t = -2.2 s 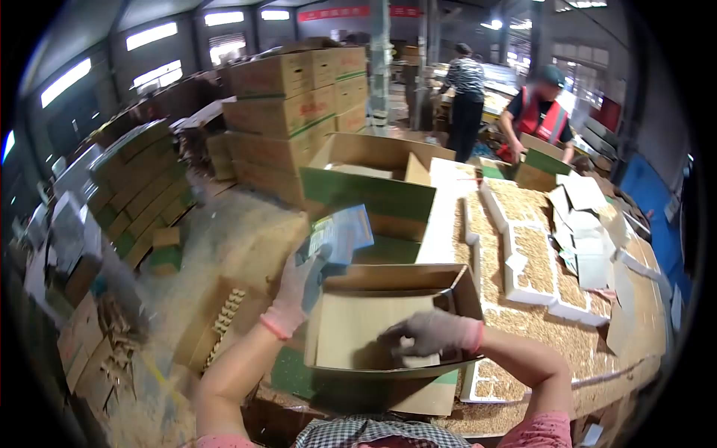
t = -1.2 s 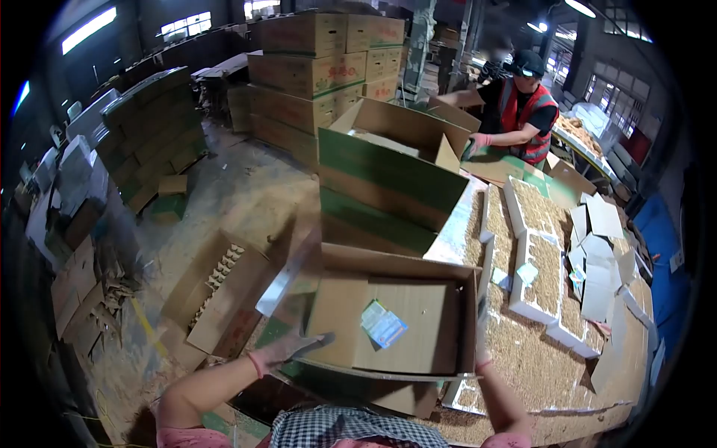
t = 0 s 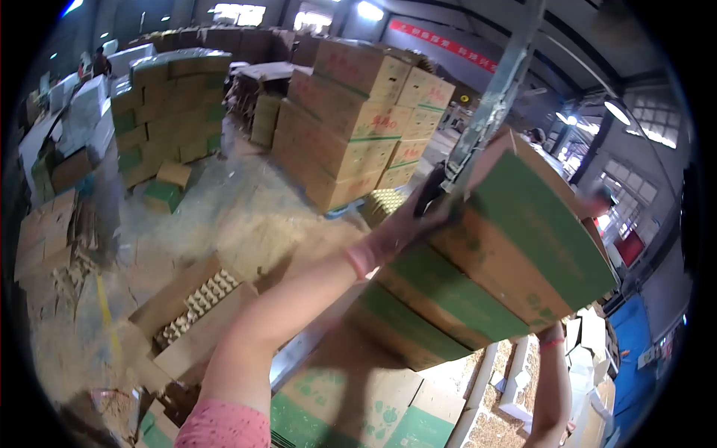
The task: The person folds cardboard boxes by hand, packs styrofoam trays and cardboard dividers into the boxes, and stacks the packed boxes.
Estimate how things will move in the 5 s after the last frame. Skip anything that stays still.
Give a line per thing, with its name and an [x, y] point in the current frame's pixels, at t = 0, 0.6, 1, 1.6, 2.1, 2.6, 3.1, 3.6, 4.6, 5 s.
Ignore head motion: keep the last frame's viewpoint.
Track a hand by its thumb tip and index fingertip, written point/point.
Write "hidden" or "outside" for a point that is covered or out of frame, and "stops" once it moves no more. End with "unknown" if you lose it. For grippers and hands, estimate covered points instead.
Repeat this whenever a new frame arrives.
green and brown cardboard box: [529, 235] [504, 227] stops
green and brown cardboard box: [364, 403] [357, 413] [433, 364] [426, 393] [433, 390] [403, 417] [412, 427] [417, 420] [406, 447] [416, 415]
husk-filled styrofoam tray: outside outside outside outside outside outside outside outside [467, 439] [418, 415]
left hand: [451, 220]/[444, 185] [345, 328]/[323, 308] [404, 360]/[367, 313] [456, 373]/[433, 358] [450, 421]/[447, 413] [451, 426]/[480, 378] [390, 379]/[396, 362] [418, 393]/[420, 367] [461, 414]/[483, 396] [391, 384]/[407, 364]
right hand: [534, 298]/[527, 289] [472, 389]/[476, 384] [531, 388]/[528, 376] outside/[513, 439] [536, 366]/[545, 345] outside outside outside outside/[517, 435] [469, 434]/[473, 428]

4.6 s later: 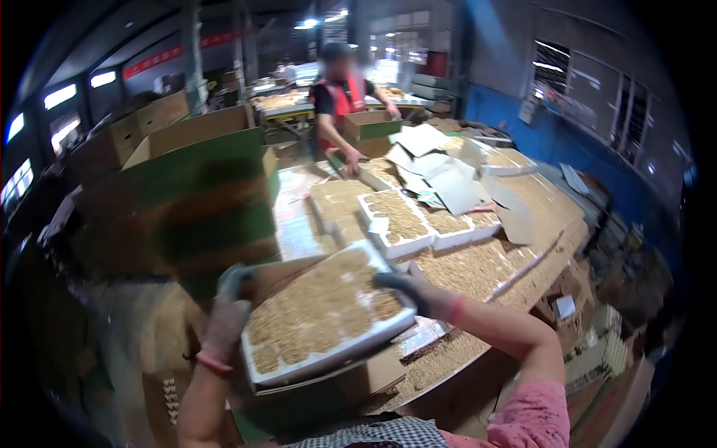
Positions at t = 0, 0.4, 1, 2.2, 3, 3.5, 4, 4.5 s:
green and brown cardboard box: [308, 358] [291, 331] [297, 322] [299, 336] [346, 314] [356, 320] [336, 326] [367, 314]
husk-filled styrofoam tray: [323, 314] [288, 330] [298, 332] hidden hidden hidden hidden hidden
husk-filled styrofoam tray: [394, 222] [394, 222] [402, 229] [291, 312] [396, 275] stops
cardboard divider sheet: [516, 226] [516, 226] [516, 226] [516, 226] [516, 226] [501, 203] [339, 303] [366, 312]
left hand: [243, 305]/[251, 280] [214, 328]/[214, 307] [216, 326]/[214, 310] [219, 304]/[223, 287] [331, 292]/[328, 284] [308, 328]/[298, 317] [262, 325]/[245, 305] [379, 315]/[342, 305]
right hand: [380, 278]/[372, 271] [338, 307]/[339, 300] [417, 263]/[418, 249] [349, 296]/[346, 300] [418, 334]/[419, 314] [493, 214]/[496, 201] [330, 356]/[301, 347] [371, 254]/[360, 236]

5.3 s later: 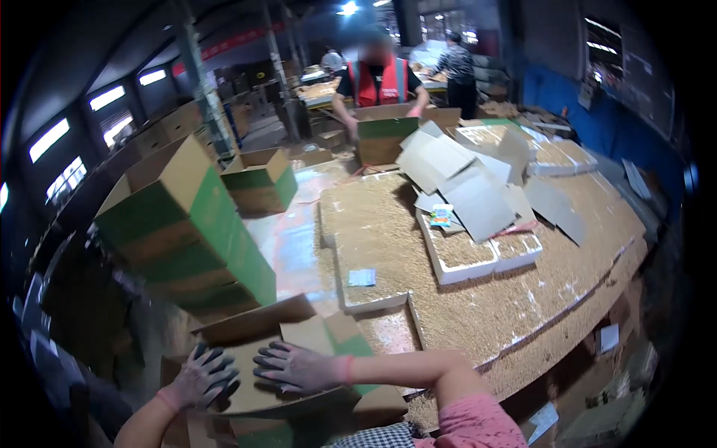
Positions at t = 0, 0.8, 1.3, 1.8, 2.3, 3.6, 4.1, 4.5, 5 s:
green and brown cardboard box: [263, 370] [287, 352] [138, 80] [141, 140] [134, 155] stops
green and brown cardboard box: [358, 375] [358, 375] [358, 375] [358, 375] [358, 375] [273, 379] [288, 375] [300, 386] [302, 332]
cardboard divider sheet: [255, 375] [274, 358] hidden hidden hidden hidden hidden hidden hidden
left hand: [220, 395]/[232, 376] [207, 369]/[212, 348] [40, 139]/[43, 124] [92, 216]/[90, 200] [160, 315]/[145, 314] [215, 353]/[219, 334] [318, 435]/[337, 417] [322, 414]/[333, 388] [231, 353]/[231, 332]
right hand: [286, 389]/[264, 373] [358, 345]/[364, 334] [161, 145]/[171, 133] [172, 176]/[184, 170] [323, 258]/[331, 265] [343, 365]/[335, 340] [320, 344]/[318, 321] [355, 324]/[351, 302] [338, 390]/[348, 369]

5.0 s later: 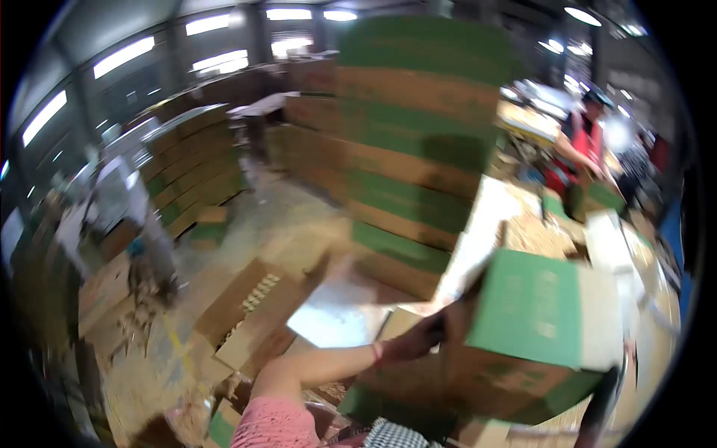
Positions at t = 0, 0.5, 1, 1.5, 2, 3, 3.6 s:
green and brown cardboard box: [527, 336] [494, 374] [462, 354] [491, 358] [489, 379] [480, 362] [484, 387]
husk-filled styrofoam tray: [603, 397] [603, 397] [579, 391] [599, 375] [490, 361] [472, 362] hidden
husk-filled styrofoam tray: [601, 338] [601, 338] [601, 338] [601, 338] [601, 338] [591, 319] [512, 349]
left hand: [444, 324]/[454, 304] [439, 333]/[452, 306] [413, 307]/[421, 295] [440, 298]/[462, 283] [447, 308]/[463, 298] [432, 312]/[440, 290] [453, 302]/[472, 288]
right hand: [543, 395]/[551, 381] [592, 416]/[598, 410] [551, 415]/[559, 427] [593, 431]/[597, 418] [525, 368]/[525, 357] [604, 349]/[597, 346] [543, 376]/[555, 346]

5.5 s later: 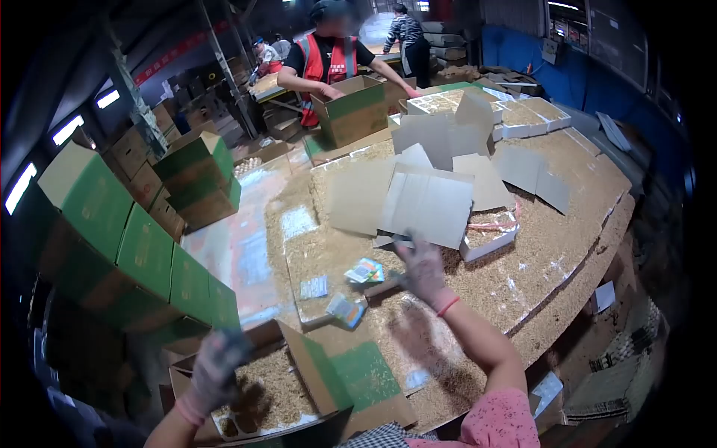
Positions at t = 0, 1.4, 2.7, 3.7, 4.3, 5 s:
green and brown cardboard box: [125, 263] [125, 263] [125, 263] [133, 272] [118, 230] [120, 225]
green and brown cardboard box: [78, 218] [78, 218] [78, 218] [102, 218] [101, 191] [94, 188]
green and brown cardboard box: [263, 386] [172, 432] [51, 94] [80, 168] hidden hidden
green and brown cardboard box: [364, 381] [364, 381] [364, 381] [364, 381] [364, 381] [312, 395]
green and brown cardboard box: [174, 291] [174, 291] [174, 291] [171, 301] [160, 262] [154, 254]
green and brown cardboard box: [211, 311] [211, 311] [211, 311] [200, 326] [188, 287] [183, 281]
cardboard divider sheet: [427, 206] [276, 394] hidden hidden hidden hidden
left hand: [247, 371]/[245, 345] [219, 425]/[231, 416] [21, 240]/[26, 225] [180, 339]/[191, 319] [161, 289]/[176, 275] [248, 381]/[226, 367]
right hand: [395, 271]/[395, 238] [340, 362]/[341, 351] [58, 150]/[61, 151] [67, 159]/[75, 141] [103, 203]/[111, 183] [379, 348]/[391, 341]

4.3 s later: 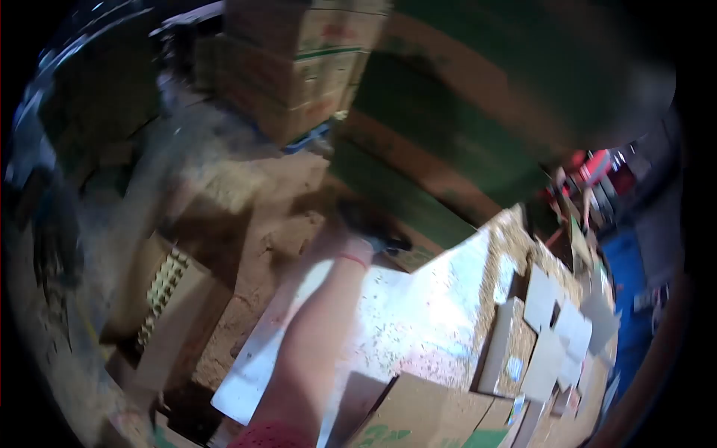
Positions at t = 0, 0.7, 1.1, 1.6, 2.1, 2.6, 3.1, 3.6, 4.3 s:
green and brown cardboard box: [538, 39] [520, 11] stops
green and brown cardboard box: [431, 420] outside [531, 440] outside outside outside outside outside outside
green and brown cardboard box: [420, 179] [420, 159] stops
green and brown cardboard box: [392, 230] [383, 209] stops
left hand: [371, 203]/[389, 198] [396, 416]/[390, 391] [495, 440]/[492, 422] outside outside/[573, 445] outside outside/[551, 439] outside outside
right hand: [676, 245]/[671, 218] [493, 431]/[496, 429] [564, 416]/[567, 404] [599, 431]/[617, 416] unknown

